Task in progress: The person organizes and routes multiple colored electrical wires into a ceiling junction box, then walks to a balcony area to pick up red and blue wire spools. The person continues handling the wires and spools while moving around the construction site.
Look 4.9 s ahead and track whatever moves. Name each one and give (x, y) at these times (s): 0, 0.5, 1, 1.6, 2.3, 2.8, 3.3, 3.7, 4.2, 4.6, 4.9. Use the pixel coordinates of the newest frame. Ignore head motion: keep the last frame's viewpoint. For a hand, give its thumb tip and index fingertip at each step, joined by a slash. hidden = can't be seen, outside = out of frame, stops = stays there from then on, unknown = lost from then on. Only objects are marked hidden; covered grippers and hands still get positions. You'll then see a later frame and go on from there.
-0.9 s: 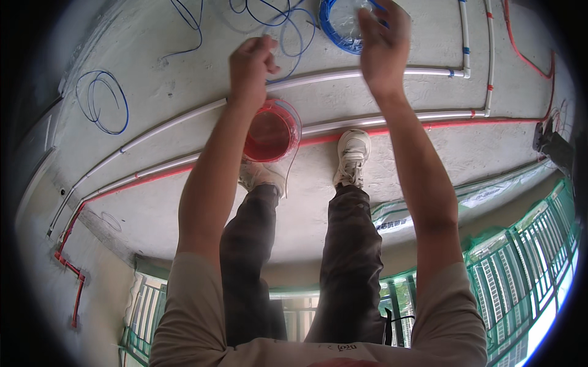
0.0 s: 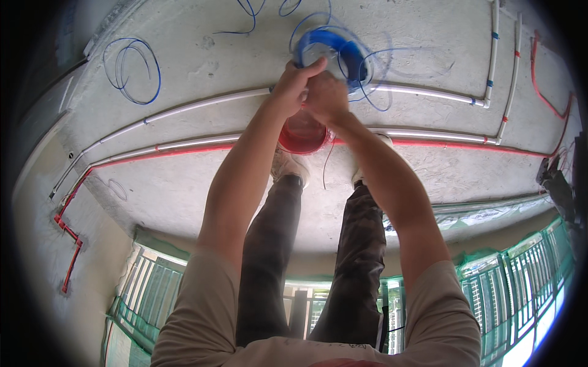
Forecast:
blue wire coil: (331, 61) (266, 84) (191, 193) (212, 317) (118, 264) hidden hidden hidden hidden hidden hidden
red wire coil: (304, 131) (304, 131) (301, 127) (329, 131) (496, 182) hidden hidden hidden hidden hidden hidden
left hand: (320, 63)/(313, 65) (257, 93)/(251, 94) (186, 210)/(186, 213) (208, 324)/(202, 324) (110, 254)/(111, 248) unknown
right hand: (312, 89)/(311, 79) (298, 108)/(308, 84) (318, 128)/(322, 106) (347, 114)/(346, 104) (559, 178)/(558, 142) unknown

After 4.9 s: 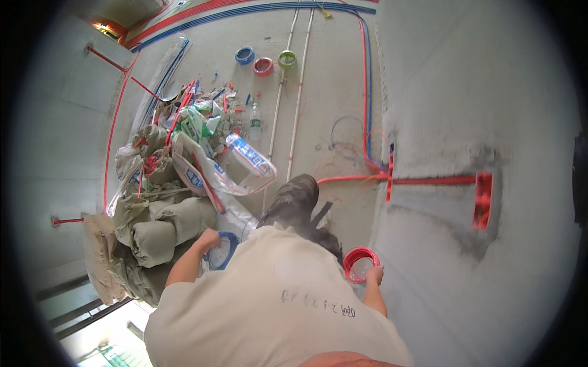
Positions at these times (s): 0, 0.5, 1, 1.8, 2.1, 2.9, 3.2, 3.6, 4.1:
blue wire coil: (221, 250) (239, 157) outside outside (236, 33) (236, 34) (236, 34) (236, 34) hidden
red wire coil: (361, 266) (392, 163) (386, 70) (326, 3) (285, 13) (252, 33) (252, 33) hidden hidden
left hand: (218, 246)/(215, 244) (232, 148)/(233, 147) outside outside (233, 30)/(232, 35) (254, 43)/(255, 46) (253, 20)/(254, 23) outside outside
right hand: (369, 268)/(378, 266) (404, 170)/(411, 169) (397, 77)/(404, 77) (338, 7)/(342, 7) (296, 14)/(295, 15) (280, 18)/(280, 17) outside outside outside

